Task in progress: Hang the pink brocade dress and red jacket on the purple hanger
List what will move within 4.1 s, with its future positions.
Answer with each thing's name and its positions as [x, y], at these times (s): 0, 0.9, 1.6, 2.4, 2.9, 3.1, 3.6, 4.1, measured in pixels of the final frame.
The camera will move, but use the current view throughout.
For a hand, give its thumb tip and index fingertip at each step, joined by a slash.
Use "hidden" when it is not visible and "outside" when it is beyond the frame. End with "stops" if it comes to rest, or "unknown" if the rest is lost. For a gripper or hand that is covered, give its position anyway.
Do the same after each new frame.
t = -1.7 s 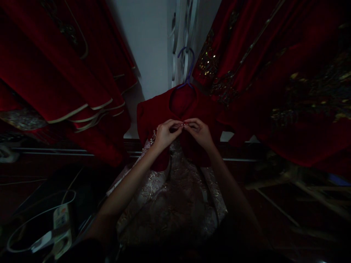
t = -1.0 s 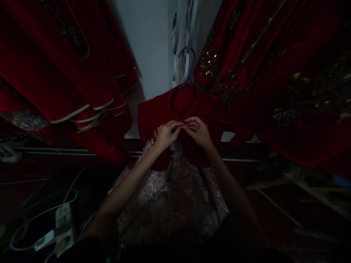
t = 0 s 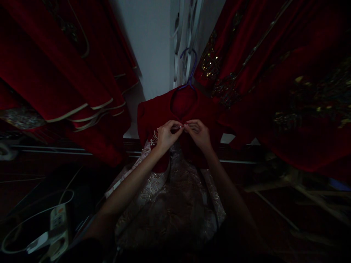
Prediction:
left hand: [183, 128]/[182, 126] [174, 127]/[176, 122] [178, 127]/[178, 125] [178, 129]/[180, 125] [178, 130]/[183, 128] stops

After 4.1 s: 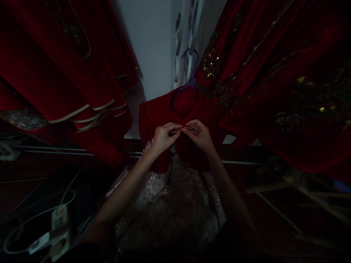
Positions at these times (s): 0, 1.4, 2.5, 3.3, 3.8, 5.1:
red jacket: [182, 120] [182, 122] [182, 126] stops
left hand: [181, 131]/[184, 128] [180, 138]/[176, 139] [188, 144]/[191, 140] [183, 151]/[183, 152] [177, 138]/[167, 125] [156, 134]/[155, 133]
right hand: [183, 130]/[187, 126] [184, 134]/[190, 127] [191, 152]/[189, 146] [180, 156]/[184, 149] [184, 157]/[181, 154] [182, 157]/[179, 153]

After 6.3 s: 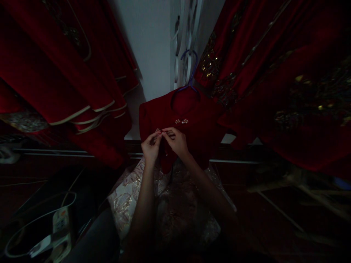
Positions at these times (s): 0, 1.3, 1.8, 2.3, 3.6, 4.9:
left hand: [162, 135]/[160, 131] [166, 142]/[163, 140] [171, 155]/[170, 149] [168, 151]/[167, 149] [171, 157]/[173, 150] [175, 156]/[175, 153]
right hand: [164, 134]/[163, 131] [182, 155]/[180, 148] [178, 158]/[178, 155] [179, 160]/[180, 157] [182, 154]/[183, 150] [179, 155]/[178, 152]

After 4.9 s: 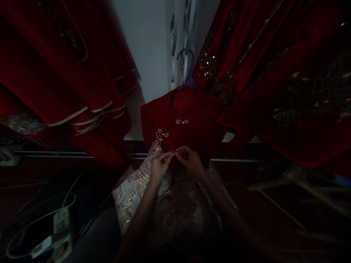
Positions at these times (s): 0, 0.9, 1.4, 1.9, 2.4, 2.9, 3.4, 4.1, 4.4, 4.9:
left hand: [174, 155]/[174, 153] [176, 157]/[175, 153] [175, 156]/[174, 153] [174, 157]/[175, 154] [175, 159]/[174, 155] [174, 159]/[172, 156] [173, 159]/[171, 157] [177, 161]/[176, 160] [166, 138]/[166, 137] [167, 135]/[167, 136]
right hand: [177, 154]/[177, 152] [178, 153]/[178, 151] [177, 154]/[176, 151] [176, 156]/[177, 151] [176, 157]/[177, 152] [183, 151]/[182, 149] [177, 158]/[177, 156] [178, 161]/[179, 157] [187, 157]/[187, 155] [186, 160]/[185, 157]

